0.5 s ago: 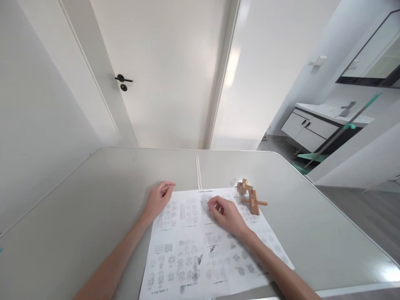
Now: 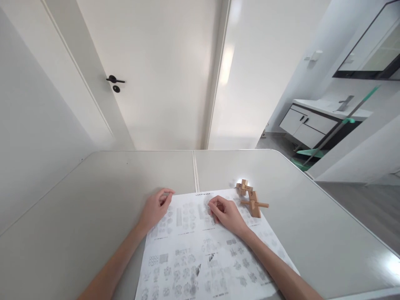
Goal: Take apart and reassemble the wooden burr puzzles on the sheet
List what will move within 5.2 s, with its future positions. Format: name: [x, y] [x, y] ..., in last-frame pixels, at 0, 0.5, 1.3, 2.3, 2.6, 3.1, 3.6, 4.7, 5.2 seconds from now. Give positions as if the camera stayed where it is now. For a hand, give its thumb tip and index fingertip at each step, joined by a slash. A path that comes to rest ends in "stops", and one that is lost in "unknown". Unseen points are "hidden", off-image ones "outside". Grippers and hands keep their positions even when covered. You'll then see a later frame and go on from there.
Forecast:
left hand: [173, 195]/[174, 198] [177, 204]/[179, 205] stops
right hand: [210, 203]/[211, 210] [209, 205]/[210, 212] [208, 207]/[208, 213] [209, 208]/[208, 214] [209, 209]/[208, 214] [209, 209]/[208, 214] [209, 206]/[209, 213] [231, 188]/[238, 184] [231, 189]/[236, 181]

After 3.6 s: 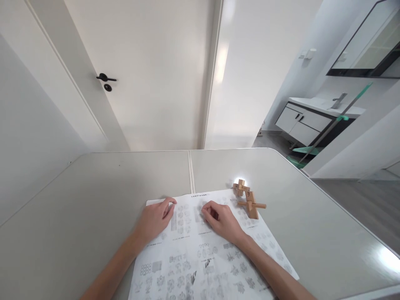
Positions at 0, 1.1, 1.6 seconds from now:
right hand: [204, 210]/[204, 217] [227, 190]/[235, 186] [227, 190]/[233, 183]

